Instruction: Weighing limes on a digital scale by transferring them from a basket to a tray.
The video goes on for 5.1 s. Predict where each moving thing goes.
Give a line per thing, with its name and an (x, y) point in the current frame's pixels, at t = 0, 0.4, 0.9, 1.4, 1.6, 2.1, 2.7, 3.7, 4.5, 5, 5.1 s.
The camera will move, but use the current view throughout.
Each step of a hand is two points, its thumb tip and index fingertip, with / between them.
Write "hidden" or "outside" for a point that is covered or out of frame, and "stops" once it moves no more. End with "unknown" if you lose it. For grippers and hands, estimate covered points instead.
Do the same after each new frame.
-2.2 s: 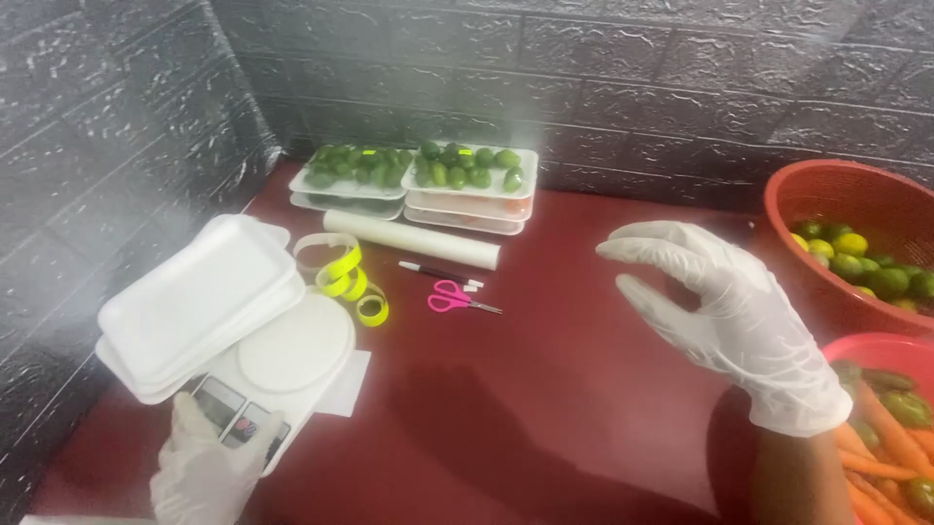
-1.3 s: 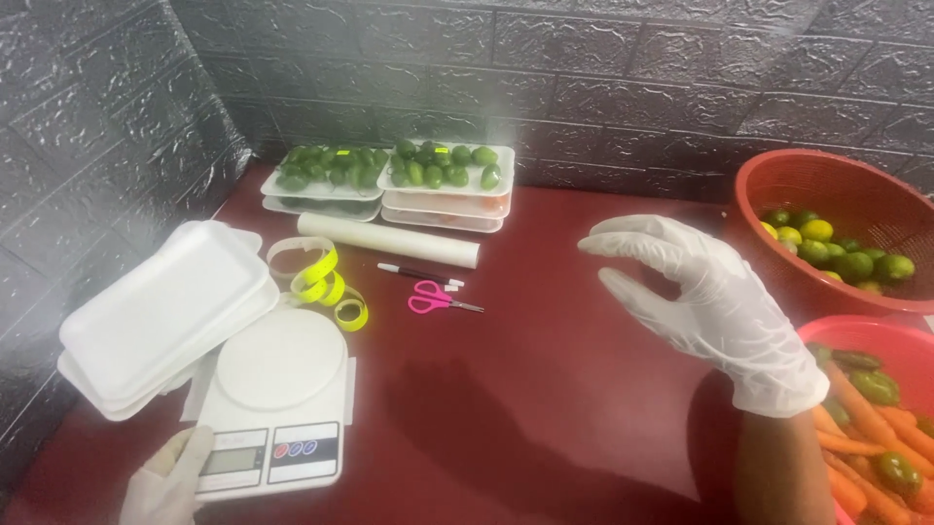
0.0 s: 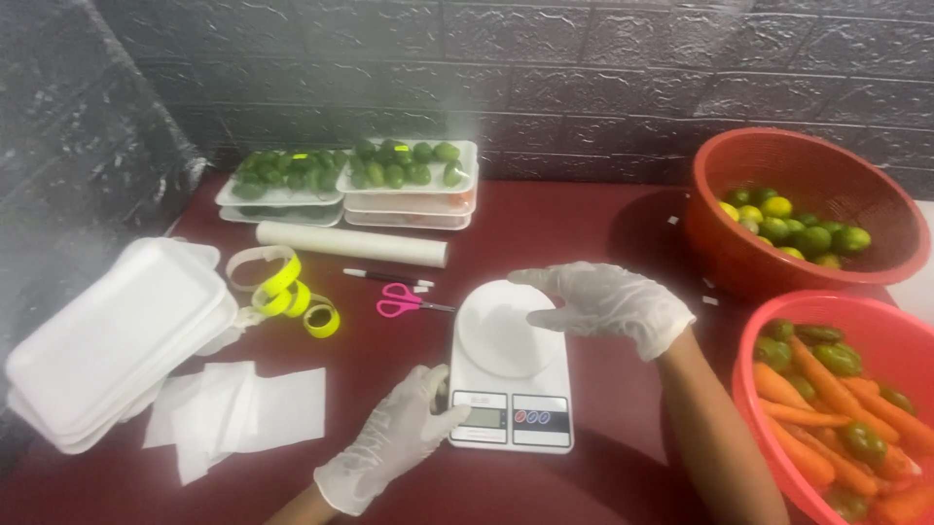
white digital kitchen scale: (511, 367) (507, 394) stops
white foam tray: (114, 335) (114, 335) (107, 335) (178, 279) (366, 309) (491, 328) (504, 336) stops
left hand: (467, 409)/(448, 401) (215, 323)/(187, 292) (154, 346)/(174, 323) (204, 325)/(202, 332) (392, 394)/(412, 359) (524, 391)/(545, 377) (414, 288)/(399, 263) (415, 295)/(434, 281) (418, 296)/(440, 280) (407, 286)/(442, 285) (408, 286)/(441, 284)
right hand: (535, 316)/(507, 274) (544, 312)/(525, 263) (549, 298)/(536, 256) (580, 227)/(572, 187) (643, 198)/(627, 164) (601, 253)/(578, 208) (534, 305)/(516, 269) (558, 446)/(549, 427) (523, 466)/(515, 424) (540, 472)/(531, 442) (542, 471)/(531, 444)

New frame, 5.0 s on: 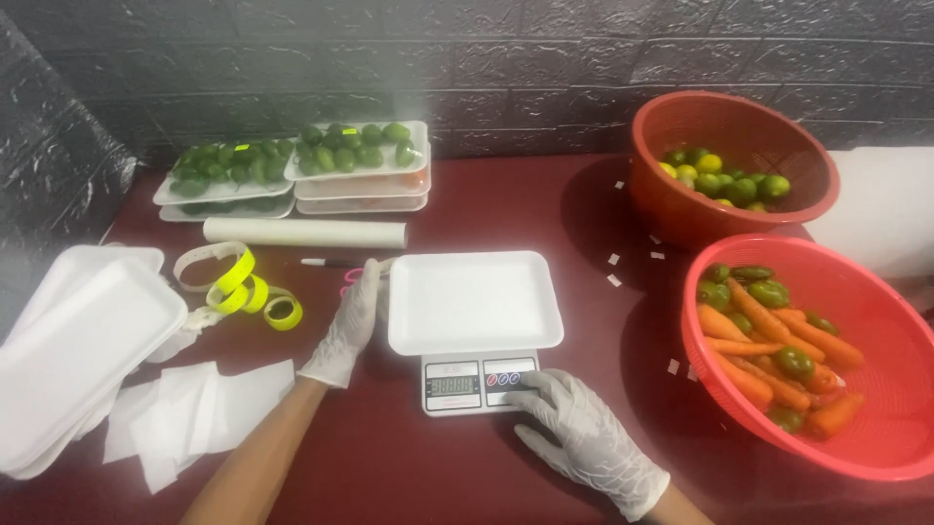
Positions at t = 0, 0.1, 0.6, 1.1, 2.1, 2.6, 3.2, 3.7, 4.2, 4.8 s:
yellow lime: (667, 171) (667, 171) (667, 171) (667, 171) (667, 171) (661, 164) (684, 93) (455, 273) (447, 272) (444, 275)
left hand: (373, 263)/(408, 261) (374, 263)/(406, 261) (374, 261)/(412, 265) (375, 260)/(415, 276) (371, 257)/(413, 276) (384, 248)/(409, 261) (381, 261)/(398, 269) (387, 250)/(410, 268) stops
right hand: (519, 425)/(508, 397) (522, 423)/(509, 399) (524, 419)/(508, 400) (528, 413)/(513, 396) (702, 161)/(702, 133) (652, 151)/(668, 179) (666, 107)/(685, 79) (467, 265)/(456, 220) (462, 266)/(453, 231) (531, 161)/(529, 138)

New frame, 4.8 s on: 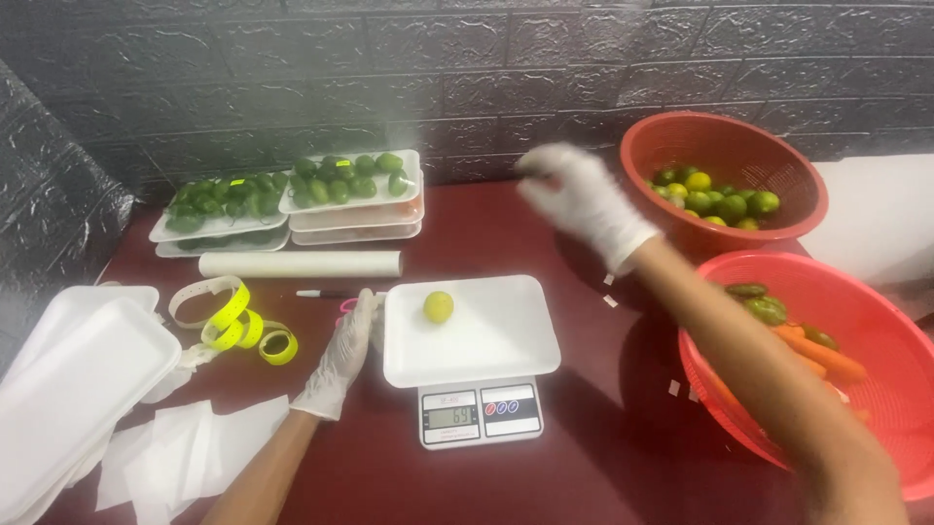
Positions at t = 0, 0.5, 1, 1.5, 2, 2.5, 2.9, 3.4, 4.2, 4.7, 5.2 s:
small yellow-green lime: (698, 182) (698, 173) (699, 166) (699, 159) (529, 219) (474, 304) stops
dark green lime: hidden hidden hidden hidden (758, 199) (758, 199) (758, 199) hidden hidden (654, 181) (514, 299)
left hand: (382, 284)/(405, 295) (368, 288)/(410, 297) (371, 288)/(410, 297) (369, 289)/(409, 296) (391, 283)/(411, 290) (380, 285)/(405, 298) (385, 286)/(409, 296) (383, 281)/(404, 293) (374, 287)/(413, 312) (385, 284)/(405, 294) (385, 285)/(407, 295)
right hand: (522, 187)/(519, 165) (692, 172)/(697, 137) (697, 192)/(676, 181) (701, 170)/(695, 160) (529, 239)/(529, 198) (448, 282)/(456, 299) (443, 275)/(460, 293) (611, 164)/(606, 133) (749, 210)/(759, 204) (641, 203)/(638, 164) (516, 325)/(495, 284)

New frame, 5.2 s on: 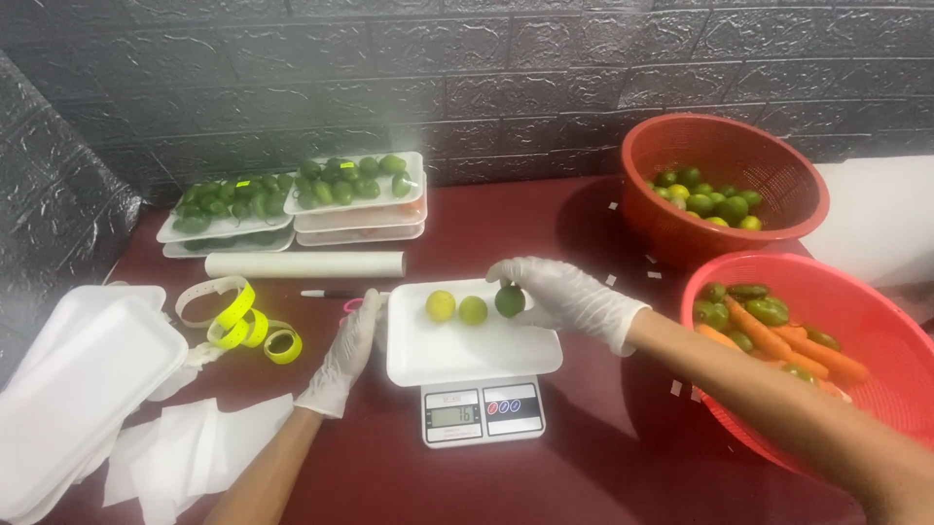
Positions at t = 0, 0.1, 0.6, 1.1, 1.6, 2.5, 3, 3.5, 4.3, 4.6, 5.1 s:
medium green lime: (733, 209) (733, 209) (733, 209) (733, 209) (733, 209) (733, 209) (733, 209) (733, 209) (689, 179) (675, 169) (549, 239)
right hand: (513, 326)/(493, 286) (504, 324)/(491, 282) (485, 269)/(500, 272) (704, 192)/(707, 177) (721, 220)/(723, 225) (462, 349)/(448, 340) (447, 357)/(446, 335) (549, 205)/(540, 171) (715, 213)/(721, 222) (677, 194)/(668, 180) (553, 263)/(537, 221)

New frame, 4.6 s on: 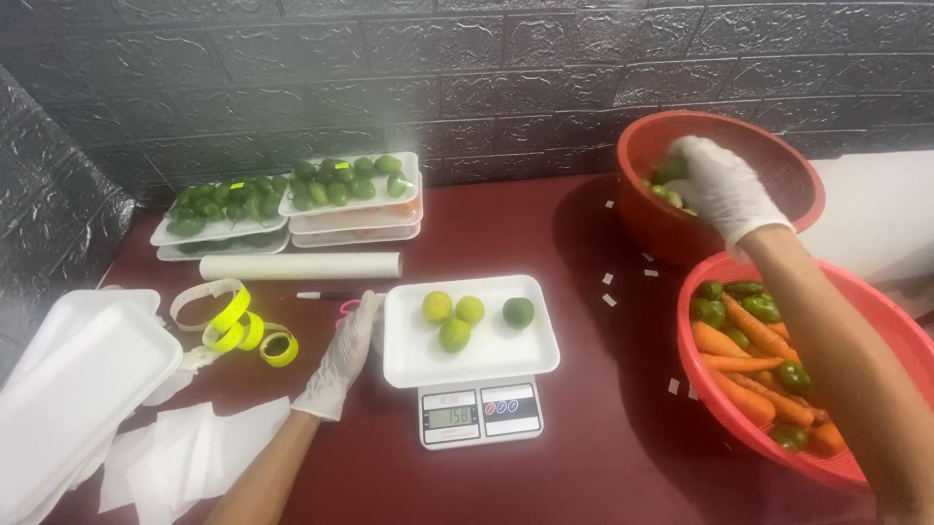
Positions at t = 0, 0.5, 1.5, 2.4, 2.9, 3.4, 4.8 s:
medium green lime: (673, 168) (545, 240) (483, 338) stops
left hand: (369, 292)/(401, 316) (377, 292)/(400, 302) (380, 292)/(406, 306) (365, 292)/(372, 313) (373, 298)/(392, 321) (374, 301)/(393, 319) (378, 295)/(400, 304)
right hand: (675, 192)/(666, 179) (551, 263)/(534, 221) (500, 357)/(482, 331) (656, 146)/(659, 116) (727, 237)/(740, 247) (737, 239)/(739, 245) (499, 307)/(486, 278)

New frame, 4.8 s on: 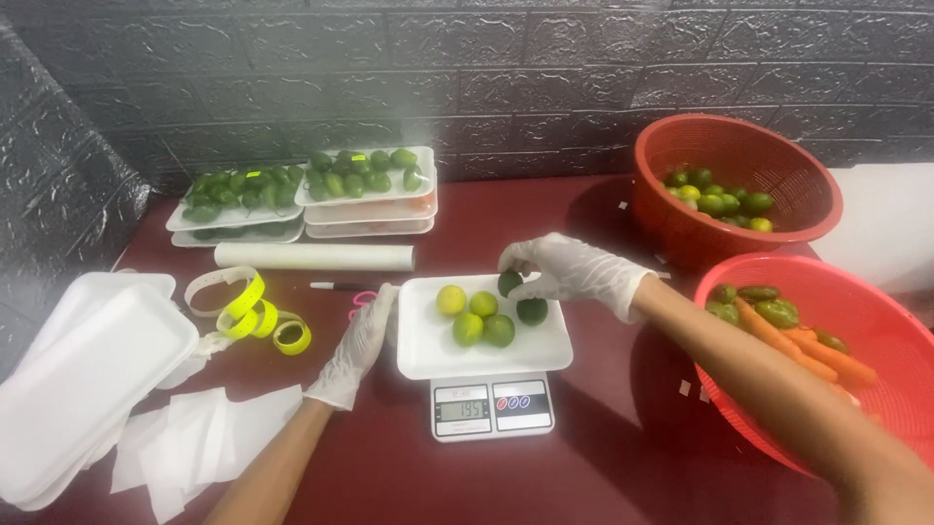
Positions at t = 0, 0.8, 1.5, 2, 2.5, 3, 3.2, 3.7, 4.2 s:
deep green lime: hidden hidden hidden (685, 176) (631, 178) (550, 296) (542, 311) (528, 331) (526, 334)
right hand: (513, 302)/(500, 273) (524, 243)/(516, 224) (675, 215)/(677, 195) (675, 198)/(682, 180) (628, 196)/(623, 159) (540, 323)/(531, 287) (534, 336)/(519, 302) (521, 341)/(514, 316) (523, 334)/(519, 313)

